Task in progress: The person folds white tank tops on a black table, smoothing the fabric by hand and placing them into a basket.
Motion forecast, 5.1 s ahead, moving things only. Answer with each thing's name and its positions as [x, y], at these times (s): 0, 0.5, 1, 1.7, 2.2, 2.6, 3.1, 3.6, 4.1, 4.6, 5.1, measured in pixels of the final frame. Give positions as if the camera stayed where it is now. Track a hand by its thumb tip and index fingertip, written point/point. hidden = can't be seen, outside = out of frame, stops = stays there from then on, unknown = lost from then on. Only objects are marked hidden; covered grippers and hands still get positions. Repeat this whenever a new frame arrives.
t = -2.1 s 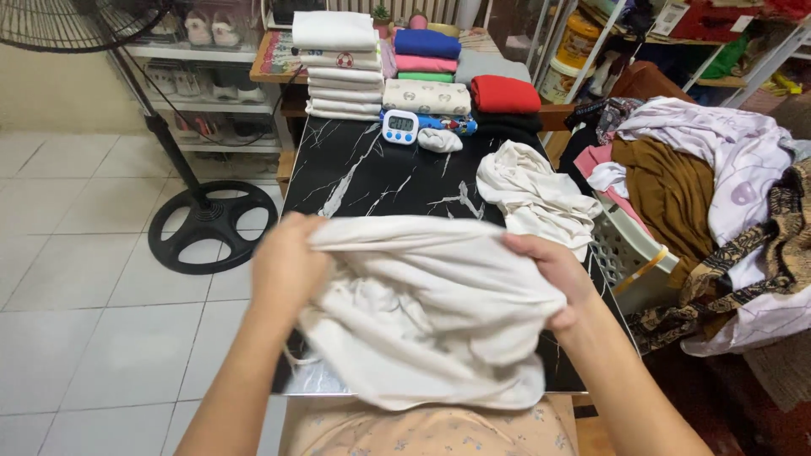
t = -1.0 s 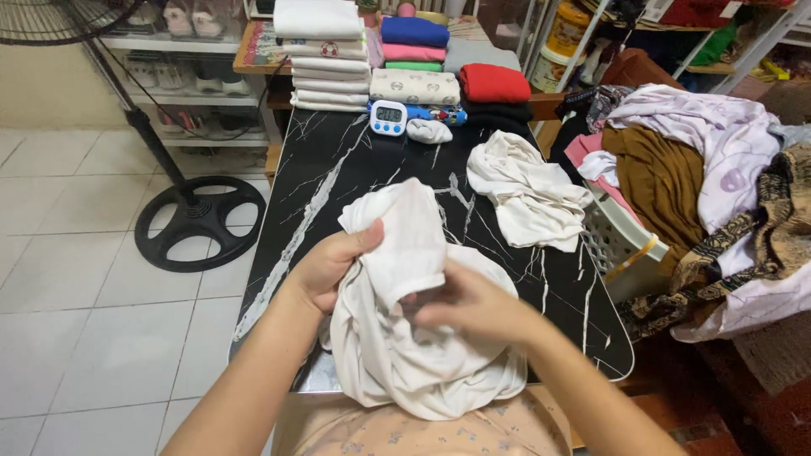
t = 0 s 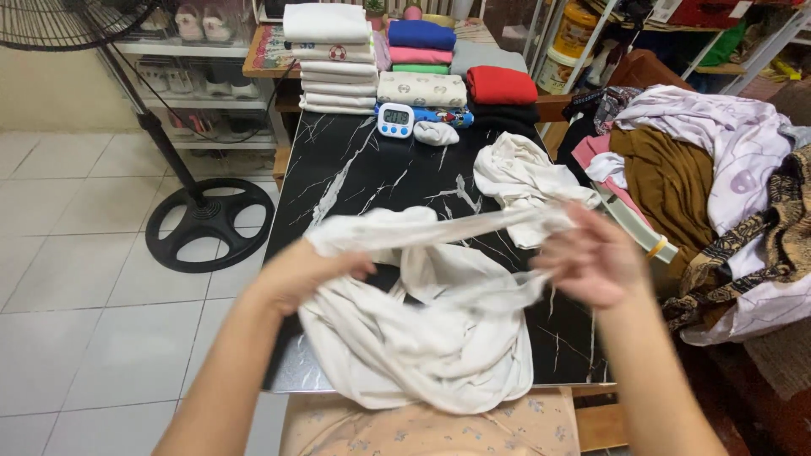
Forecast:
white tank top: [421, 317] [414, 309] [424, 306] [434, 319] [442, 317] [450, 297] [474, 266] [450, 273] [418, 258] [415, 242] [415, 242]
white tank top: [530, 184] [530, 184] [530, 184] [530, 184] [530, 184] [530, 184] [530, 184] [530, 184] [530, 184] [524, 139] [638, 74]
left hand: [362, 258]/[366, 250] [357, 228]/[381, 229] [393, 253]/[404, 242] [342, 251]/[335, 239] [344, 280]/[338, 284] [281, 239]/[293, 235] [211, 208]/[205, 195] [192, 116]/[187, 123] [261, 140]/[255, 145] [378, 166]/[377, 153] [498, 217]/[492, 184]
right hand: [583, 210]/[559, 207] [598, 231]/[598, 221] [490, 229]/[490, 189] [598, 228]/[584, 215] [607, 245]/[593, 231] [643, 220]/[634, 206] [741, 180]/[710, 200] [662, 125]/[647, 122] [510, 164]/[520, 159] [512, 173]/[528, 161] [681, 81]/[661, 81]

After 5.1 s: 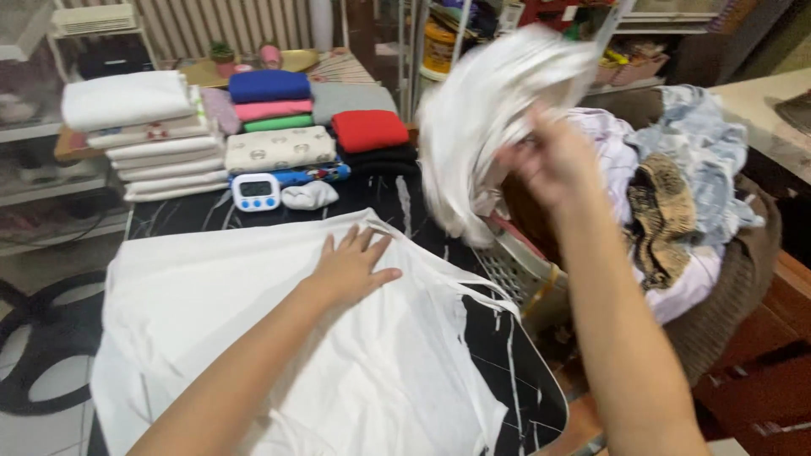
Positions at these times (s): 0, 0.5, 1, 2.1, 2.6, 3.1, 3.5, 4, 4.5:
white tank top: [298, 348] [298, 348] [299, 365] [294, 343] [282, 337] [297, 336] [288, 336] [287, 345] [292, 378]
white tank top: [488, 120] [543, 141] stops
left hand: [400, 276]/[387, 236] [346, 360]/[323, 352] outside [217, 413]/[232, 405] [148, 392]/[165, 378] [177, 447]/[149, 449] [203, 449]/[175, 442] outside outside
right hand: [534, 110]/[517, 111] [591, 207]/[581, 205] [500, 407]/[493, 404] [571, 363]/[577, 367] [478, 328]/[479, 315] [395, 388]/[390, 388] [351, 438]/[369, 414] [495, 345]/[500, 353] [451, 407]/[440, 392]

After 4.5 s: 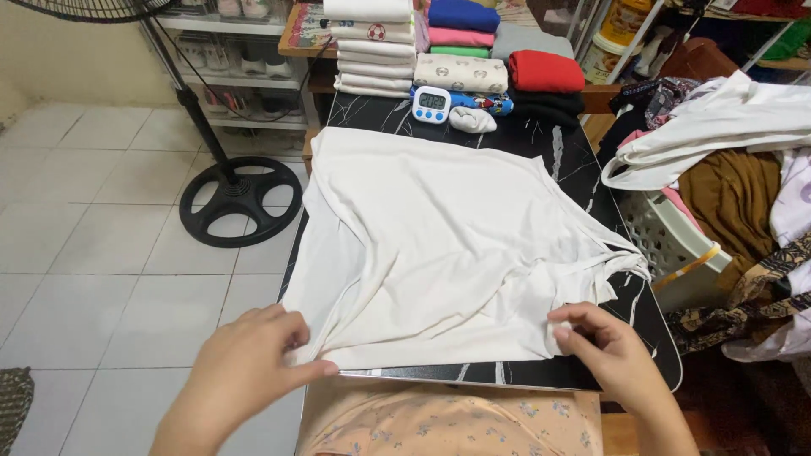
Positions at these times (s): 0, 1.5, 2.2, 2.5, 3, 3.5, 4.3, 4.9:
white tank top: [437, 253] [460, 212] [430, 276] [418, 251] [430, 244] [434, 230] [435, 234] [424, 227]
left hand: [340, 365]/[301, 346] outside [295, 138]/[293, 151] [299, 109]/[282, 107] [490, 180]/[485, 164] [503, 193]/[497, 150] [505, 193]/[494, 149] [514, 218]/[506, 179]
right hand: [560, 334]/[552, 319] outside [539, 159]/[537, 166] [507, 138]/[509, 140] [541, 210]/[535, 182] [600, 193]/[590, 185] [571, 197]/[576, 180] [609, 277]/[599, 256]

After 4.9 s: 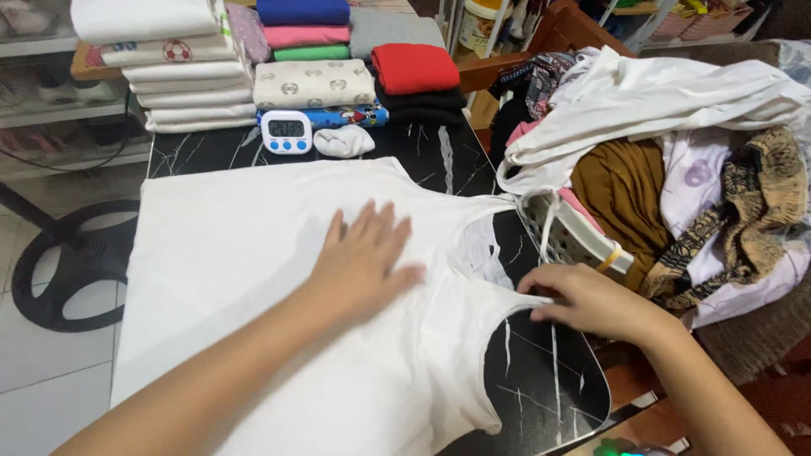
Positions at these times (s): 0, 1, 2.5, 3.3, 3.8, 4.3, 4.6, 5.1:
white tank top: [310, 310] [317, 345] [336, 333] [345, 331] [365, 318] [354, 318] [358, 320] [360, 314]
left hand: [417, 271]/[401, 220] [296, 397]/[295, 348] outside [123, 370]/[115, 338] [105, 341]/[114, 331] [158, 363]/[150, 354] [180, 350]/[164, 356] [111, 352]/[116, 342]
right hand: [531, 317]/[517, 290] [583, 300]/[583, 287] [517, 397]/[512, 380] [415, 176]/[427, 165] [441, 178]/[452, 154] [342, 223]/[352, 193] stops

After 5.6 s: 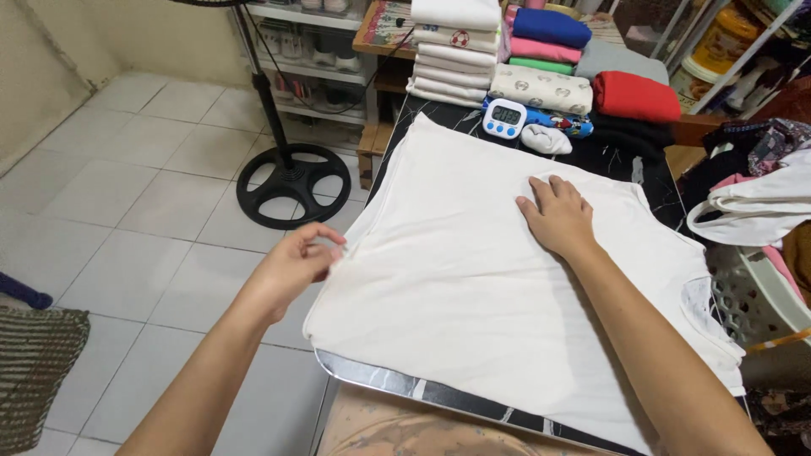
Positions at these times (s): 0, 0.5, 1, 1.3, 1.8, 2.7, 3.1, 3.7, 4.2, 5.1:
white tank top: [513, 279] [518, 279] [515, 278] [518, 283] [517, 289] [511, 298] [511, 299] [517, 301] [501, 297] [496, 294]
left hand: [338, 250]/[341, 244] [339, 313]/[328, 309] [319, 349]/[305, 342] [314, 348]/[301, 335] [283, 310]/[289, 306] [302, 366]/[309, 361] [312, 358]/[310, 357] [305, 361]/[304, 350] [400, 190]/[383, 193] [391, 203]/[375, 204]
right hand: [521, 202]/[533, 180] [534, 219]/[542, 196] [656, 451]/outside [655, 447]/[661, 451] [698, 438]/[714, 415] outside/[682, 449] [700, 448]/[706, 442] [714, 455]/outside [570, 236]/[582, 222] [564, 237]/[575, 222]

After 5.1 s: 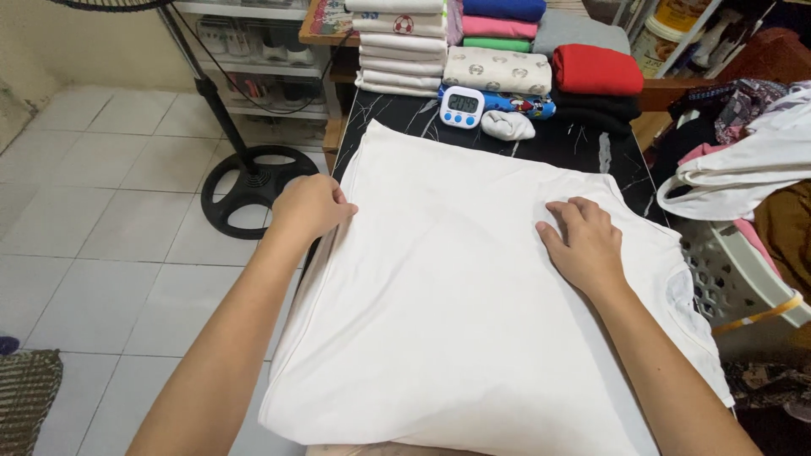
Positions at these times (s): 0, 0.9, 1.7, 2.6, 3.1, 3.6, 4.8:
white tank top: [475, 298] [471, 306] [477, 284] [467, 281] [477, 275] [481, 309] [477, 308]
left hand: [353, 213]/[335, 217] [422, 193]/[417, 189] [471, 174]/[444, 140] [363, 137]/[366, 123] [358, 126]/[366, 108] [324, 263]/[336, 252] [346, 162]/[318, 165]
right hand: [540, 229]/[550, 210] [525, 220]/[537, 200] [520, 192]/[534, 170] [595, 173]/[595, 164] [641, 178]/[640, 170] [638, 302]/[628, 290] [524, 257]/[539, 220]

